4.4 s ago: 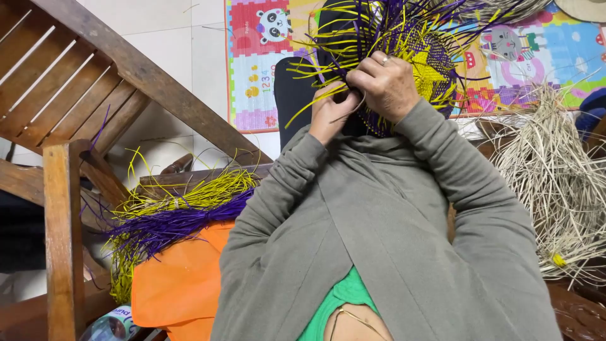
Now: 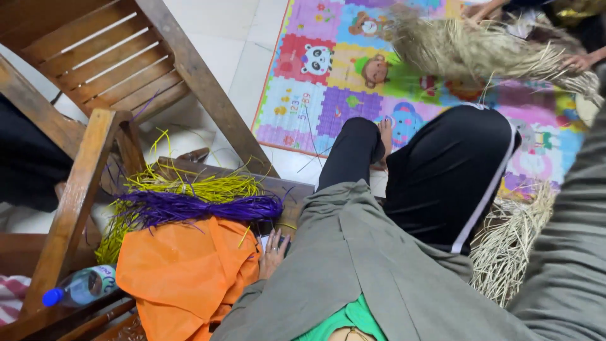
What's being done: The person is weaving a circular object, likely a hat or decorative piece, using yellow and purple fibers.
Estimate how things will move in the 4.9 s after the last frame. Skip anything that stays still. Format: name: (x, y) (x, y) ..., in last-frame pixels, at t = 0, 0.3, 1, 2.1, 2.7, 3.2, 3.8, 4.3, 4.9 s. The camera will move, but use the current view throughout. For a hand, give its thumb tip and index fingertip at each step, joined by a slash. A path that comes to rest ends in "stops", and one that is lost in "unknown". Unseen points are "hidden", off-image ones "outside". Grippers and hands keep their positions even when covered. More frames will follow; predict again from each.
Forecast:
yellow and purple woven hat: hidden (591, 41) (506, 185) (486, 180) (476, 182) stops
left hand: (289, 246)/(288, 225) (282, 252)/(288, 229) (282, 244)/(276, 240) (428, 194)/(421, 184) (428, 192)/(427, 184) (421, 191)/(417, 188) (419, 195)/(419, 192) (417, 191)/(420, 189) (427, 193)/(429, 189)

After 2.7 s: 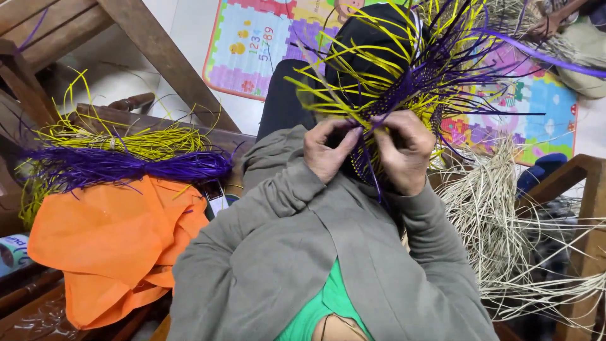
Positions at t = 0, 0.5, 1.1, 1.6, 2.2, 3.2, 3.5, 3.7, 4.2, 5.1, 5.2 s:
left hand: (358, 132)/(356, 124) (348, 132)/(346, 130) (351, 138)/(352, 135) (350, 135)/(353, 132) (357, 134)/(360, 129) (356, 140)/(353, 144) (360, 139)/(359, 140) (361, 137)/(361, 136) (356, 138)/(355, 137) stops
right hand: (375, 125)/(374, 120) (336, 153)/(335, 145) (366, 137)/(362, 128) (362, 120)/(352, 123) (362, 145)/(359, 144) (366, 151)/(361, 140) (369, 148)/(365, 138) (370, 146)/(370, 132) (367, 150)/(362, 139) (393, 116)/(396, 116) (398, 119)/(407, 116)

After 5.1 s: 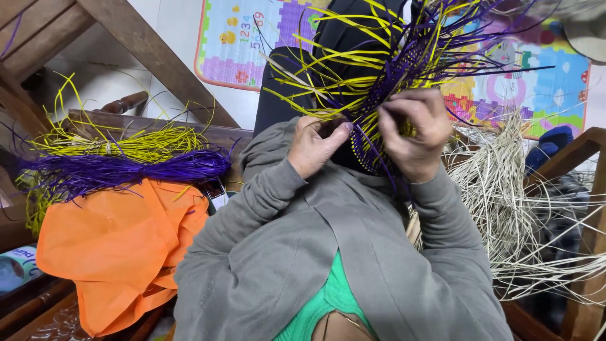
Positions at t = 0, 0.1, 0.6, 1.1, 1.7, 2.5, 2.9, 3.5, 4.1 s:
left hand: (350, 126)/(349, 124) (350, 124)/(349, 125) (343, 116)/(342, 118) (335, 120)/(333, 121) (337, 118)/(338, 115) (336, 115)/(336, 116) (340, 120)/(340, 119) (340, 117)/(341, 113) (344, 120)/(345, 115)
right hand: (385, 105)/(388, 105) (391, 108)/(400, 105) (350, 125)/(344, 126) (339, 112)/(340, 111) (344, 113)/(346, 115) (347, 127)/(345, 127) (352, 116)/(351, 112) (346, 111)/(345, 107) (347, 97)/(347, 102)

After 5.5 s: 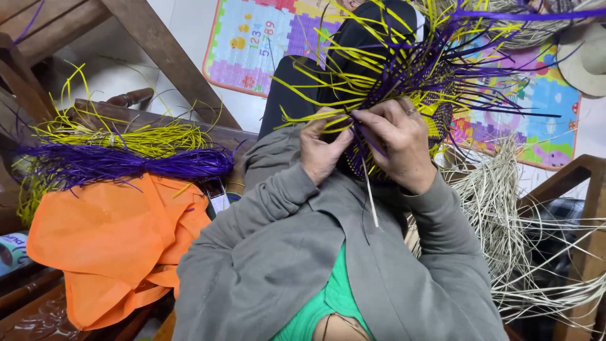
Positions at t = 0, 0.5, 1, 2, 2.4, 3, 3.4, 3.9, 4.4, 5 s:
left hand: (354, 131)/(349, 120) (350, 120)/(346, 119) (343, 130)/(344, 128) (343, 144)/(345, 143) (350, 138)/(353, 135) (352, 134)/(348, 135) (349, 134)/(350, 135) (345, 139)/(351, 140) (352, 136)/(349, 138) (353, 131)/(351, 134)
right hand: (362, 124)/(354, 114) (358, 136)/(360, 133) (344, 150)/(345, 146) (346, 131)/(346, 127) (354, 128)/(349, 130) (363, 177)/(367, 178) (363, 159)/(365, 152) (357, 145)/(354, 135) (362, 143)/(355, 133) (361, 144)/(359, 136)

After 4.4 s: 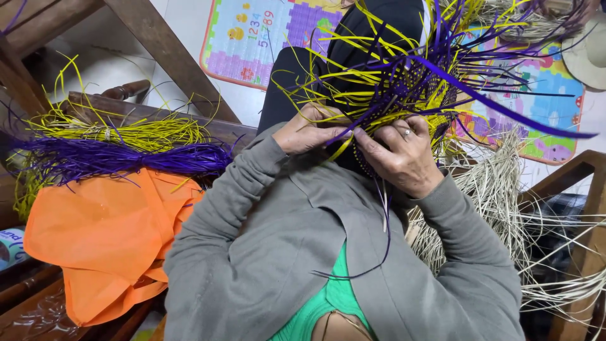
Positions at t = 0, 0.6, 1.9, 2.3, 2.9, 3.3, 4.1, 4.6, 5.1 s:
left hand: (352, 132)/(349, 134) (353, 127)/(351, 130) (352, 128)/(347, 128) (353, 127)/(353, 126) (351, 131)/(353, 127) (355, 125)/(354, 127) (351, 128)/(350, 127) (347, 125)/(348, 121) (346, 126)/(346, 120)
right hand: (362, 138)/(356, 129) (362, 140)/(360, 132) (362, 129)/(359, 128) (363, 119)/(363, 120) (595, 103)/(580, 123) (373, 135)/(367, 123) (362, 143)/(354, 127) (350, 119)/(352, 117) (353, 118)/(354, 115)

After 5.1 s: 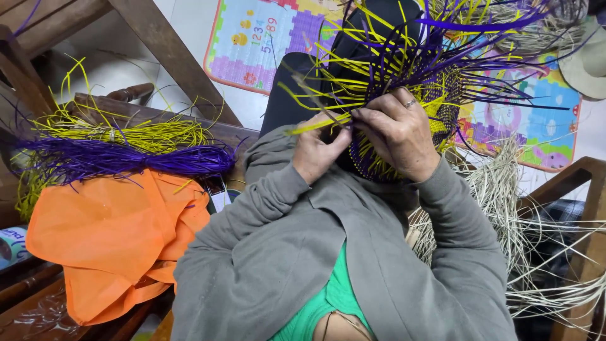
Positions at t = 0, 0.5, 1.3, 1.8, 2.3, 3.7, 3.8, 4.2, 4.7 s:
right hand: (357, 120)/(358, 117) (369, 137)/(364, 135) (368, 117)/(369, 114) (371, 137)/(371, 137) (369, 118)/(361, 113) (363, 134)/(361, 126) (361, 130)/(358, 122) (349, 114)/(350, 116) (363, 135)/(358, 136)

